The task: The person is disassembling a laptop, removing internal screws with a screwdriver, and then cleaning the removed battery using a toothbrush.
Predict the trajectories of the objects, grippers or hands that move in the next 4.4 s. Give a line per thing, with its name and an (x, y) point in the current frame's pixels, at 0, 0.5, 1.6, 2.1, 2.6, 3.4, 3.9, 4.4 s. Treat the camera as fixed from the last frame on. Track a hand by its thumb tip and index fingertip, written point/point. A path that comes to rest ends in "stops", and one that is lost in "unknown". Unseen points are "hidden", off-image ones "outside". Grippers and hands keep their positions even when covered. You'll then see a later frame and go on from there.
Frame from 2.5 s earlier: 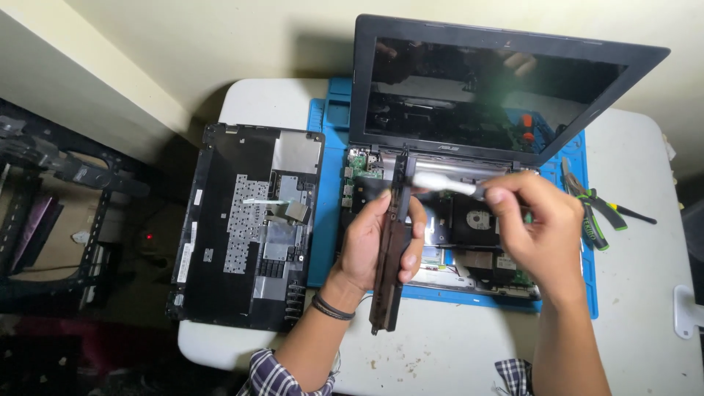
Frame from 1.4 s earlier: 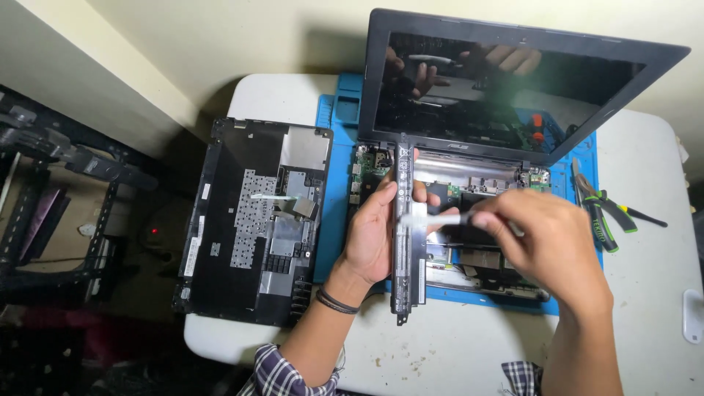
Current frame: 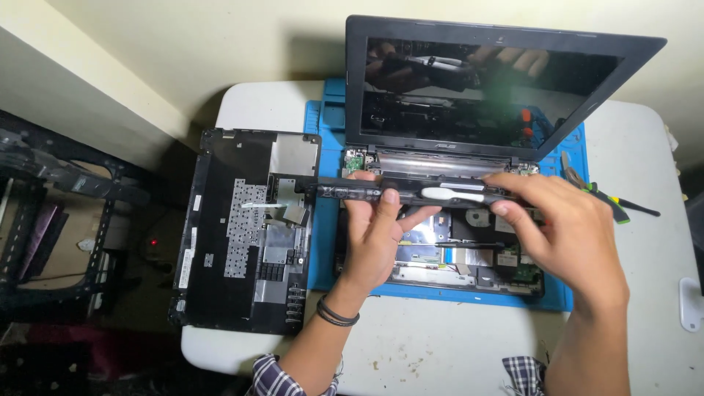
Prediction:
black laptop battery: (398, 192) (384, 186) (385, 188) (380, 187) (381, 190) (387, 206) (400, 217) (397, 217)
white and gray toothbrush: (491, 199) (528, 181) (538, 196) (539, 200) (527, 200) (528, 207) (509, 223) (505, 213)
left hand: (390, 195)/(380, 178) (370, 190)/(359, 176) (378, 195)/(364, 175) (366, 192)/(349, 175) (372, 194)/(358, 182) (378, 212)/(364, 188) (406, 225)/(375, 211) (392, 216)/(365, 230)
right hand: (501, 200)/(492, 185) (538, 182)/(547, 186) (549, 196)/(562, 207) (545, 203)/(559, 211) (536, 200)/(554, 219) (535, 209)/(545, 215) (519, 224)/(535, 232) (521, 212)/(535, 229)

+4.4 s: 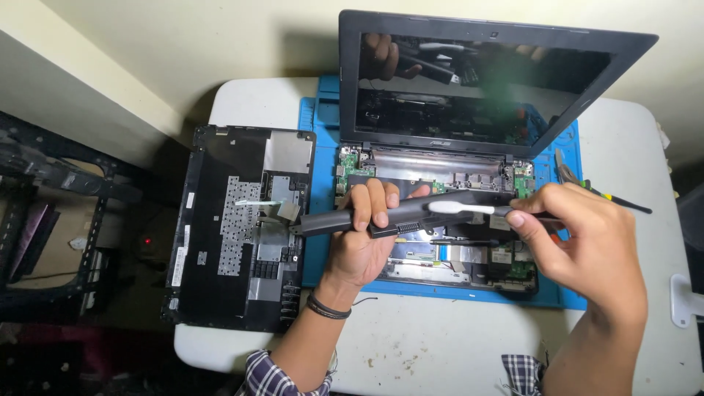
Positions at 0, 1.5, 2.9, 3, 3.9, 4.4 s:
black laptop battery: (394, 215) (391, 182) (395, 176) (394, 174) (391, 168) (390, 164)
white and gray toothbrush: (502, 210) (446, 218) (449, 212) (445, 213) (449, 212) (450, 208)
left hand: (388, 213)/(361, 228) (372, 184)/(382, 145) (372, 184)/(381, 151) (369, 183)/(376, 151) (363, 184)/(368, 153) (359, 185)/(366, 154)
right hand: (518, 210)/(532, 227) (458, 225)/(458, 229) (455, 212)/(451, 219) (450, 213)/(448, 220) (457, 213)/(455, 220) (459, 208)/(456, 217)

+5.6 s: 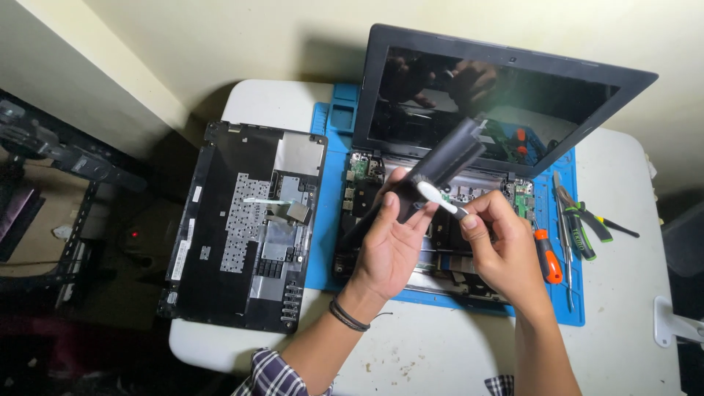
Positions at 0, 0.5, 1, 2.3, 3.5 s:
black laptop battery: (416, 185) (411, 183) (411, 181) (400, 173) (420, 187)
left hand: (388, 196)/(398, 170) (385, 195)/(395, 170) (384, 193)/(393, 167) (373, 189)/(376, 163) (396, 198)/(405, 175)

